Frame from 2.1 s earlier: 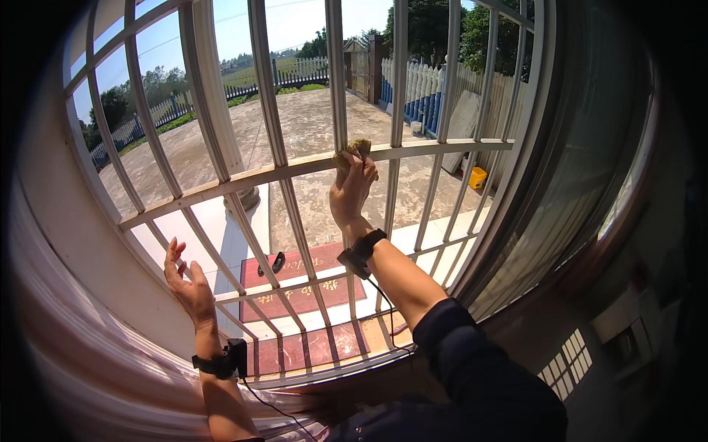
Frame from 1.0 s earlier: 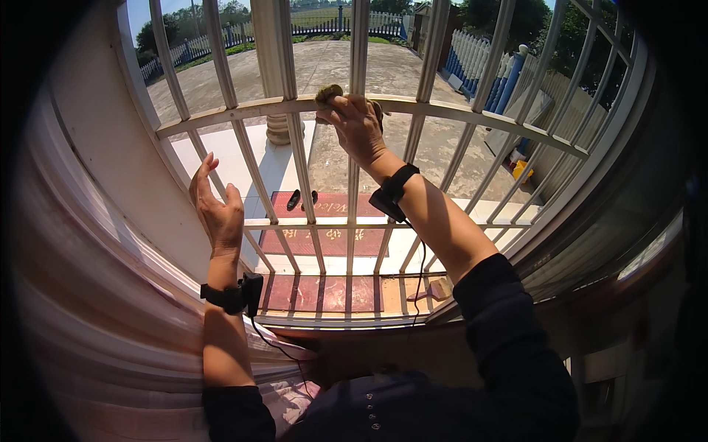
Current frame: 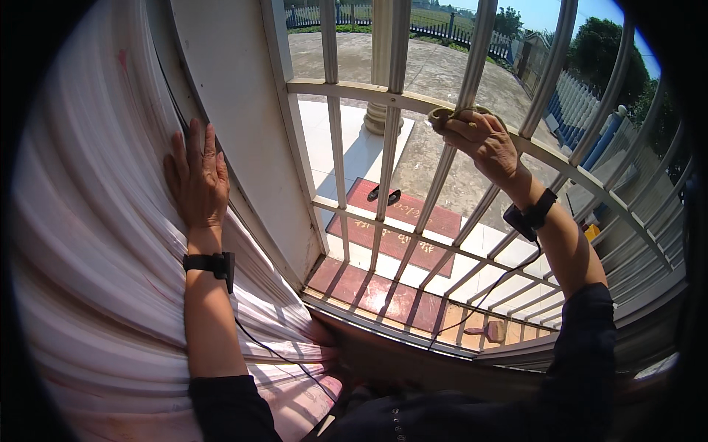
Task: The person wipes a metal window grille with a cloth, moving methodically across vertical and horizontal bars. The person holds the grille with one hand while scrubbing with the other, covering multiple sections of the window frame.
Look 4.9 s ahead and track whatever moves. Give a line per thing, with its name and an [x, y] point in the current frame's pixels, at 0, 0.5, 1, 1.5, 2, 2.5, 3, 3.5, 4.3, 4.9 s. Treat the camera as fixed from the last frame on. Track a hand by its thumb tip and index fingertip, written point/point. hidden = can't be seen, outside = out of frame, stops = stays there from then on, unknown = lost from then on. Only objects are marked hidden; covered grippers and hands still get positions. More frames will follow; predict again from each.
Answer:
olive-green cleaning cloth: [445, 117] [313, 93] [344, 95] [388, 107] hidden hidden outside outside hidden hidden
left hand: [218, 154]/[215, 125] [220, 155]/[219, 131] [229, 154]/[224, 130] [231, 158]/[222, 133] [202, 95]/[189, 66] [202, 98]/[184, 75] [206, 98]/[182, 76] [208, 96]/[189, 71] [191, 100]/[172, 78] [188, 108]/[167, 81]
right hand: [463, 141]/[443, 133] [325, 110]/[304, 102] [353, 115]/[337, 109] [395, 128]/[381, 123] unknown

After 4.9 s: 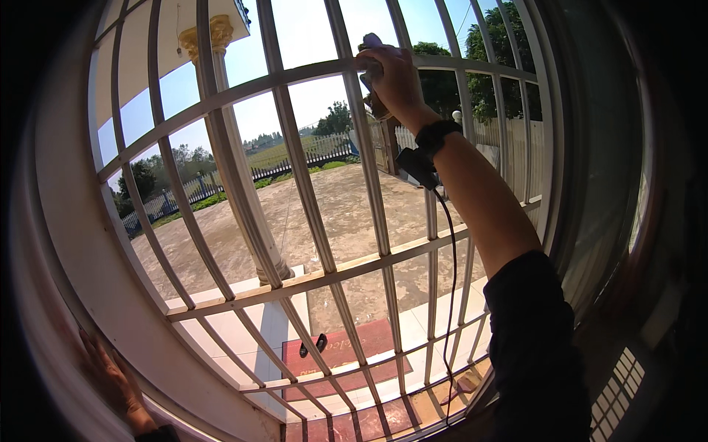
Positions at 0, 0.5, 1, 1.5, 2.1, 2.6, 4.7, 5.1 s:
olive-green cleaning cloth: [373, 73] [383, 53] [485, 75] [477, 67] [414, 73] [475, 146] [386, 267] [431, 240]
left hand: [114, 353]/[91, 333] [206, 284]/[175, 256] [243, 316]/[218, 271] [245, 307]/[227, 281] [238, 303]/[225, 279] [237, 299]/[223, 278] [236, 291]/[220, 276] [240, 292]/[221, 276]
right hand: [374, 67]/[365, 61] [381, 66]/[374, 57] [485, 72]/[494, 67] [478, 65]/[476, 58] [413, 79]/[410, 72] [463, 162]/[467, 141] [403, 251]/[410, 245] [415, 243]/[420, 238]

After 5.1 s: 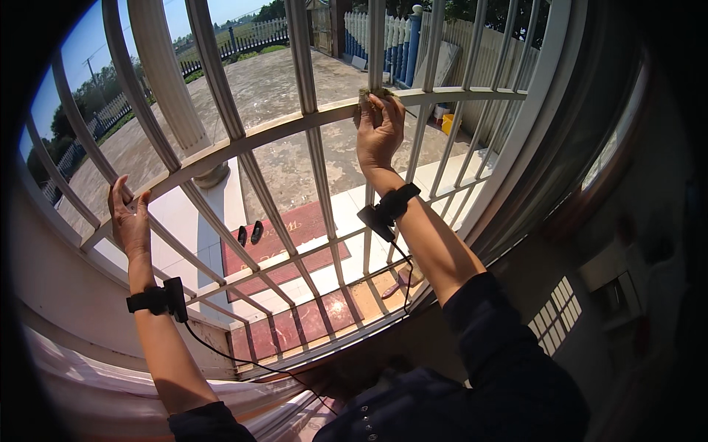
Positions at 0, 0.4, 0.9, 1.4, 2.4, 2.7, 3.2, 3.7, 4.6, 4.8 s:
olive-green cleaning cloth: [374, 102] [410, 102] [390, 123] [348, 138] [362, 145] [303, 140] [312, 156] [292, 184] [281, 17] outside
right hand: [352, 104]/[359, 98] [404, 92]/[410, 86] [388, 83]/[389, 83] [335, 100]/[338, 99] [337, 105]/[339, 102] [292, 133]/[294, 120] [287, 122]/[293, 120] [269, 152]/[257, 137] [288, 3]/outside outside

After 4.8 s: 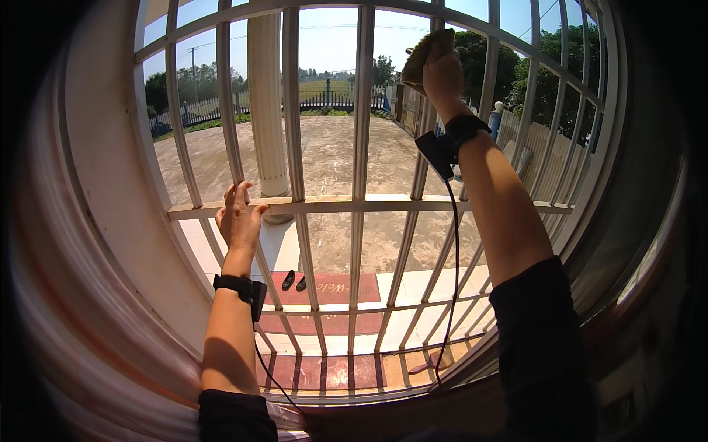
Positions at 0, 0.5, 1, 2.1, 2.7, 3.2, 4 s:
olive-green cleaning cloth: [423, 60] [438, 151] outside [313, 4] [276, 22] [285, 62] [313, 212]
left hand: [264, 205]/[249, 185] [267, 205]/[250, 185] [270, 207]/[252, 187] [273, 206]/[255, 185] [270, 209]/[254, 186] [112, 245]/[93, 223] [102, 256]/[71, 245]
right hand: [428, 52]/[446, 52] [443, 142]/[453, 132] outside outside [270, 8]/[261, 1] [281, 32]/[302, 21] [317, 200]/[313, 188]

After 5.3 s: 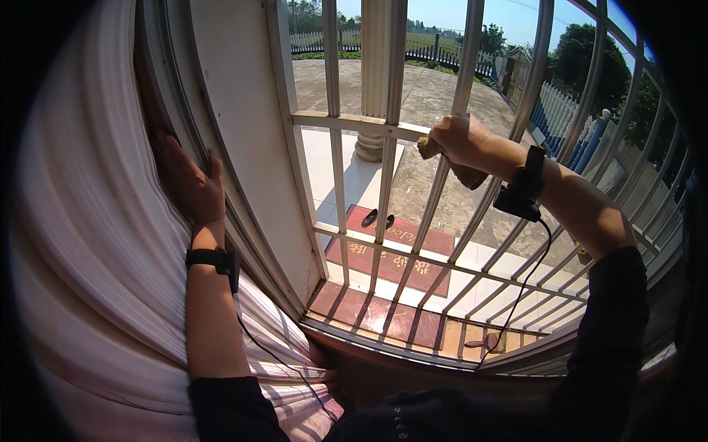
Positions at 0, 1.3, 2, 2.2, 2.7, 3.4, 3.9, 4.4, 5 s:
olive-green cleaning cloth: [454, 161] [347, 94] [379, 138] outside [325, 116] [314, 118] [325, 227] [327, 227] [345, 232]
right hand: [439, 134]/[439, 133] [353, 104]/[354, 95] [385, 123]/[383, 119] outside [332, 109]/[330, 107] [326, 127]/[325, 127] [332, 229]/[329, 226] [329, 236]/[329, 228] [349, 234]/[349, 225]

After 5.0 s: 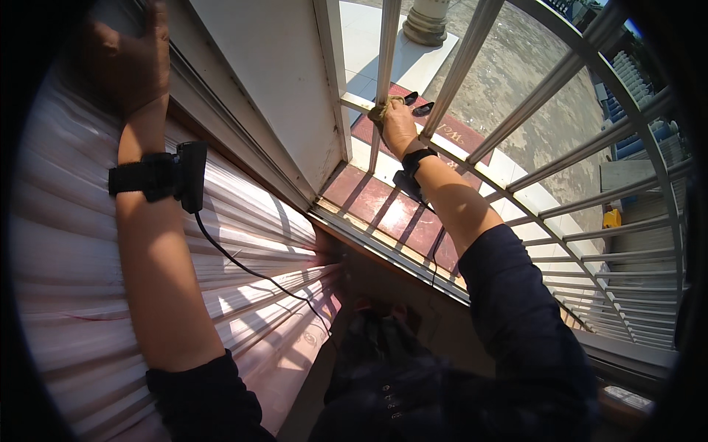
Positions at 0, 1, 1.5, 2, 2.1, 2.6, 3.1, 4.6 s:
olive-green cleaning cloth: [382, 112] [432, 153] [377, 124] [466, 175] [456, 173] [447, 143] [436, 160] [457, 50]
right hand: [388, 116]/[390, 104] [441, 163]/[430, 151] [394, 134]/[380, 119] [458, 177]/[452, 167] [465, 177]/[456, 163] [451, 159]/[453, 158] [443, 163]/[439, 151] [454, 46]/[465, 43]

